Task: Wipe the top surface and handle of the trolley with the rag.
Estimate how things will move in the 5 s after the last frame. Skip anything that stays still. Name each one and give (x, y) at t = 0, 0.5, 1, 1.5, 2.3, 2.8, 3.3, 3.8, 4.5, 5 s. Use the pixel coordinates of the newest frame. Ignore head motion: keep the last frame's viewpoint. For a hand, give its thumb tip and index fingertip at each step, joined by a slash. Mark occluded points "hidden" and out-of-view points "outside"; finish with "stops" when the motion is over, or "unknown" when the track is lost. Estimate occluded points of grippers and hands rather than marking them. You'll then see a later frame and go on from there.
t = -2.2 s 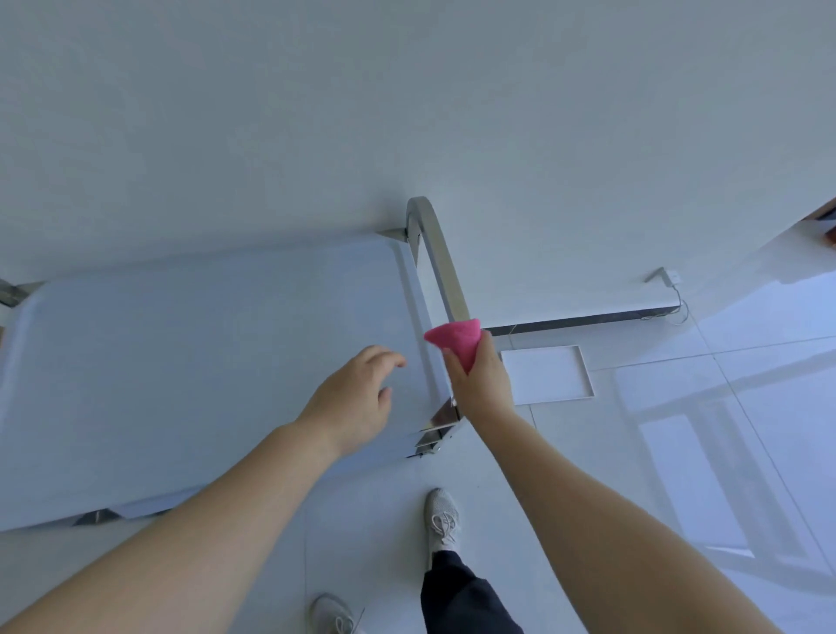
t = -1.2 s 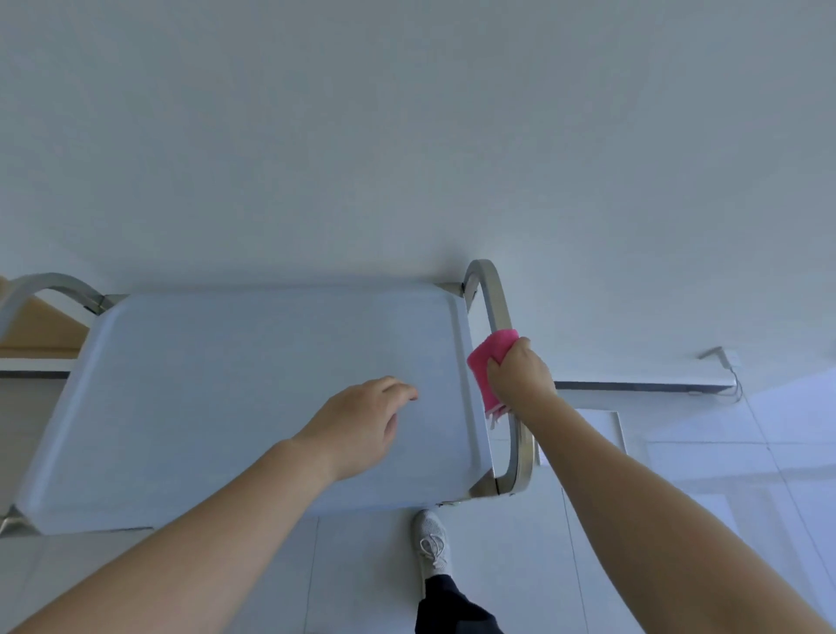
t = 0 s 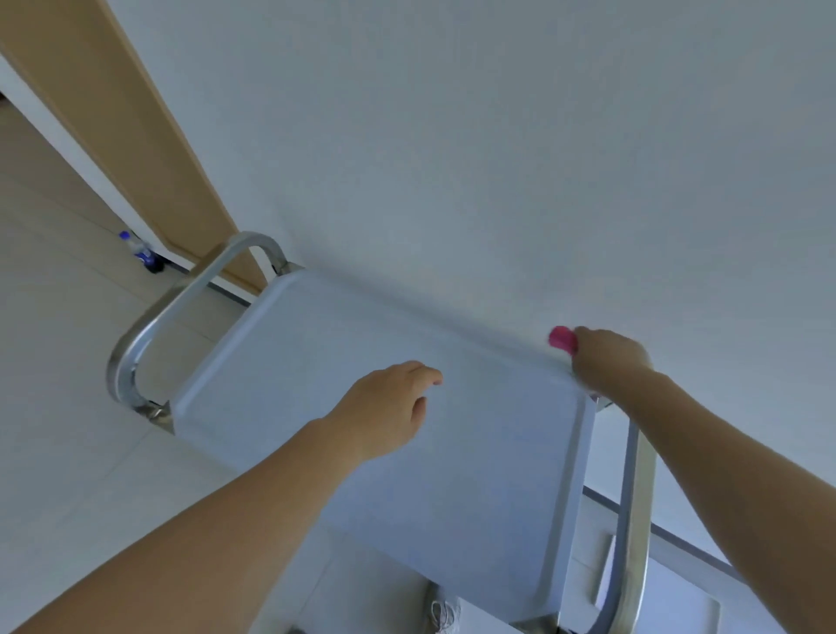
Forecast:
pink rag: (564, 340) (226, 353) (127, 291) (201, 207) (244, 273) (241, 272) (202, 290) (142, 364) (99, 434) (17, 598)
left hand: (424, 393)/(442, 372) (197, 326)/(210, 328) (88, 270)/(94, 277) (173, 173)/(192, 175) (261, 246)/(259, 248) (250, 244)/(253, 249) (200, 280)/(194, 278) (135, 353)/(135, 332) (90, 423)/(94, 426) (12, 582)/(42, 542)
right hand: (570, 340)/(572, 347) (220, 354)/(222, 318) (171, 298)/(151, 277) (210, 223)/(216, 204) (280, 257)/(285, 241) (275, 250)/(278, 239) (215, 251)/(214, 238) (147, 354)/(149, 337) (151, 493)/(154, 474) (79, 566)/(81, 551)

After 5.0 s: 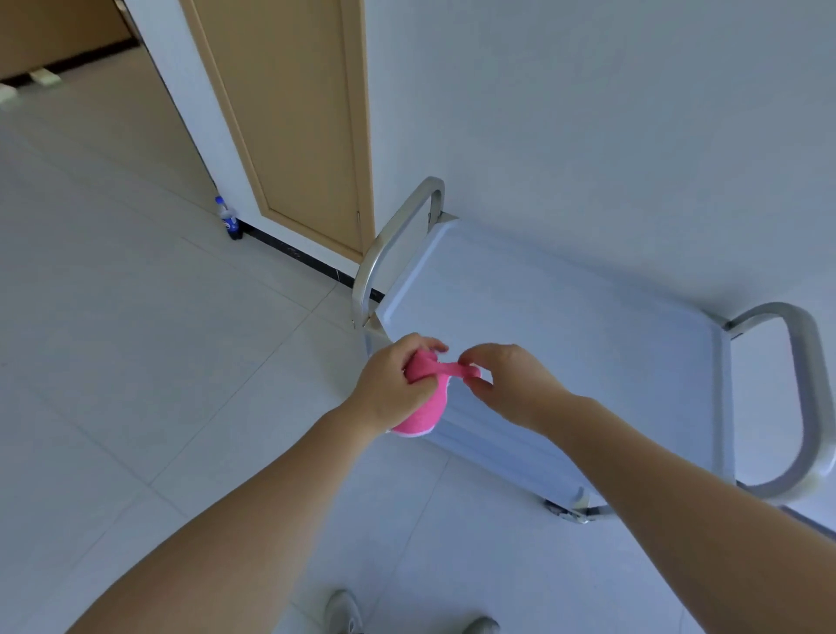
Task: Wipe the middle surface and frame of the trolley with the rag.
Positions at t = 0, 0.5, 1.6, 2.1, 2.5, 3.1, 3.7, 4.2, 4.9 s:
pink rag: (426, 392) (437, 465) (575, 470) (586, 477) (585, 475) (595, 451) (621, 403) (590, 430) (623, 380)
left hand: (434, 375)/(445, 351) (405, 456)/(403, 448) (553, 446)/(555, 436) (562, 443)/(565, 433) (539, 448)/(535, 442) (538, 444)/(530, 442) (540, 445)/(538, 439) (527, 439)/(528, 430) (521, 432)/(525, 424)
right hand: (471, 371)/(460, 365) (481, 467)/(472, 462) (620, 477)/(615, 458) (596, 472)/(586, 456) (573, 474)/(572, 452) (590, 445)/(589, 426) (616, 399)/(621, 385) (584, 422)/(581, 405) (613, 373)/(620, 362)

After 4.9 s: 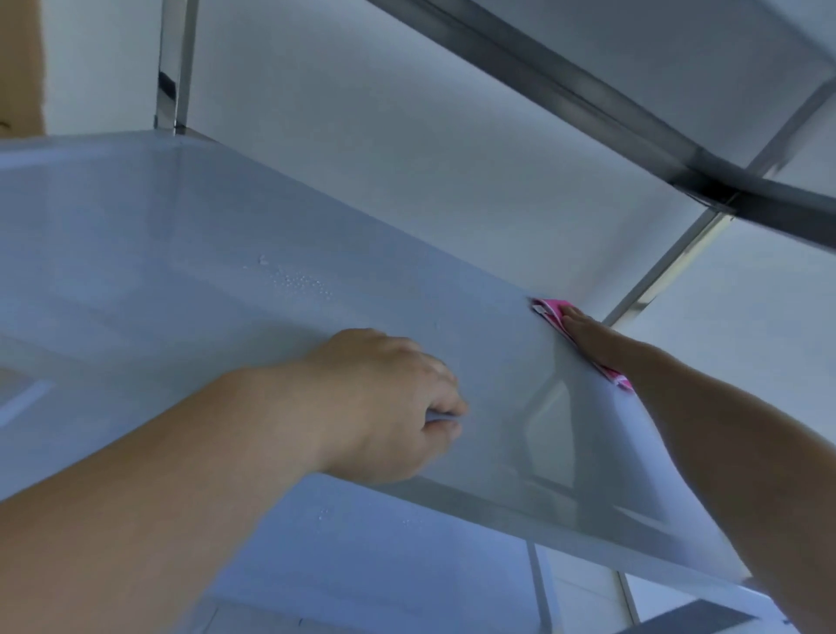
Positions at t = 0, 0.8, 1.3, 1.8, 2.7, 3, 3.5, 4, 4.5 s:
pink rag: (572, 335) (542, 391) (556, 470) (494, 447) (497, 304) (480, 294) (445, 337) (424, 405) (317, 397)
left hand: (463, 412)/(457, 402) (443, 405)/(446, 401) (428, 387)/(428, 378) (338, 364)/(337, 359) (331, 364)/(336, 355) (331, 362)/(339, 353) (324, 342)/(349, 332) (242, 305)/(277, 311) (150, 283)/(181, 297)
right hand: (558, 320)/(557, 309) (527, 377)/(507, 340) (529, 464)/(498, 408) (469, 443)/(430, 391) (476, 287)/(473, 273) (459, 279)/(453, 264) (427, 327)/(404, 292) (404, 402)/(366, 353) (295, 396)/(268, 325)

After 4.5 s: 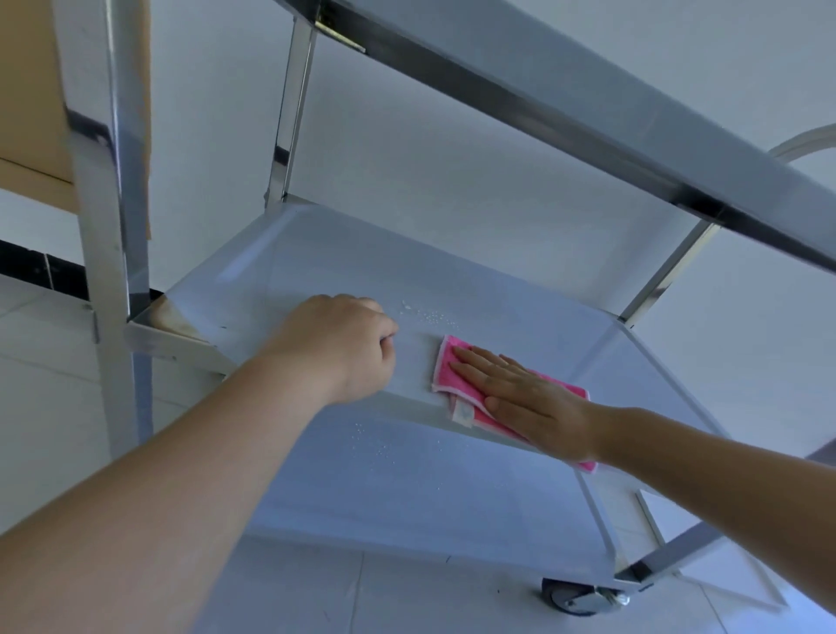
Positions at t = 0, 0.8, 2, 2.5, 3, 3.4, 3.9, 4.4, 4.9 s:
pink rag: (503, 396) (490, 295) (463, 359) (466, 379) (411, 351) (409, 286) (398, 249) (376, 265) (384, 367)
left hand: (386, 337)/(386, 341) (384, 338)/(386, 343) (370, 316)/(357, 339) (280, 285)/(275, 310) (277, 300)/(291, 313) (277, 297)/(302, 299) (278, 293)/(304, 290) (269, 300)/(298, 294) (264, 294)/(293, 294)
right hand: (488, 397)/(458, 355) (475, 283)/(468, 268) (440, 360)/(410, 332) (449, 388)/(418, 346) (393, 352)/(359, 316) (394, 274)/(383, 255) (381, 234)/(377, 235) (361, 251)/(350, 234) (365, 381)/(328, 333)

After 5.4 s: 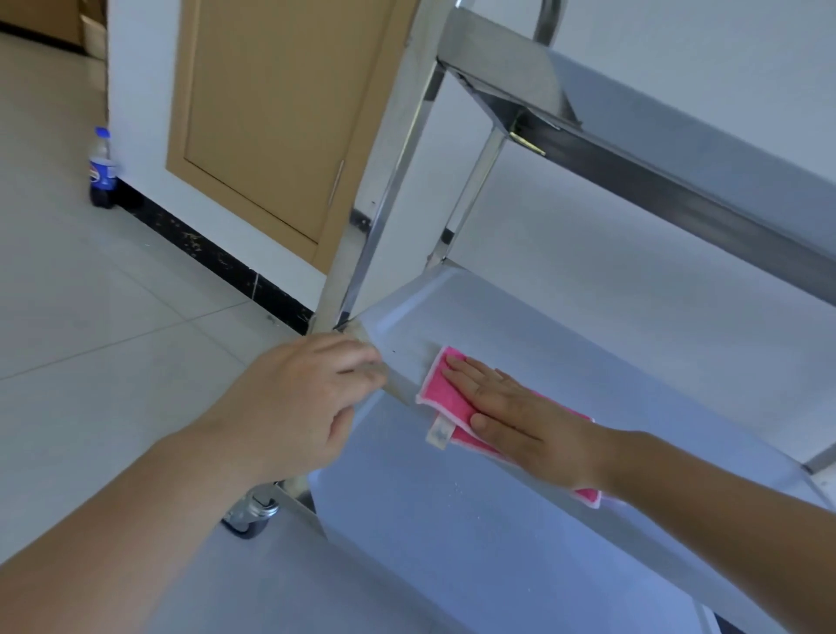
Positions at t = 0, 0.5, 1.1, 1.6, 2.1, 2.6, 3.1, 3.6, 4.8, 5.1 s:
pink rag: (496, 418) (442, 367) (482, 308) (462, 286) (436, 317) (421, 362) (373, 361) (398, 368) (694, 543) (806, 618)
left hand: (341, 395)/(375, 387) (297, 411)/(342, 397) (338, 392)/(388, 352) (326, 385)/(377, 358) (322, 397)/(388, 356) (263, 454)/(332, 396) (232, 502)/(290, 459) (277, 566)/(349, 522) outside outside
right hand: (475, 416)/(453, 364) (415, 353)/(393, 315) (460, 280)/(454, 278) (439, 257)/(436, 263) (408, 290)/(388, 285) (389, 347)/(367, 309) (382, 396)/(326, 365) (382, 409)/(335, 362) (663, 586)/(612, 533) outside/(715, 596)

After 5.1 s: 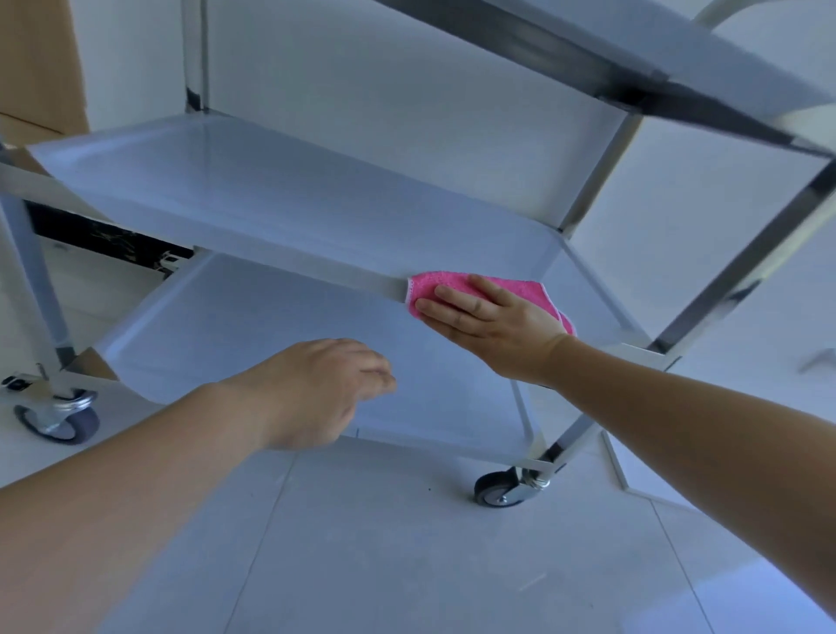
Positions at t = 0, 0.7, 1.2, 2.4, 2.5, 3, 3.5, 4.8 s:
pink rag: (483, 301) (628, 342) (524, 389) (827, 196) (809, 212) (669, 349) (768, 198) (462, 225)
left hand: (358, 389)/(406, 376) (444, 397)/(486, 388) (508, 397)/(521, 357) (546, 386)/(580, 372) (545, 388)/(580, 374) (534, 389)/(569, 384) (527, 391)/(569, 379) (282, 344)/(324, 319)
right hand: (471, 334)/(424, 309) (620, 376)/(570, 351) (548, 375)/(537, 363) (822, 244)/(815, 203) (798, 264)/(802, 211) (690, 397)/(659, 348) (786, 233)/(754, 208) (500, 217)/(453, 226)

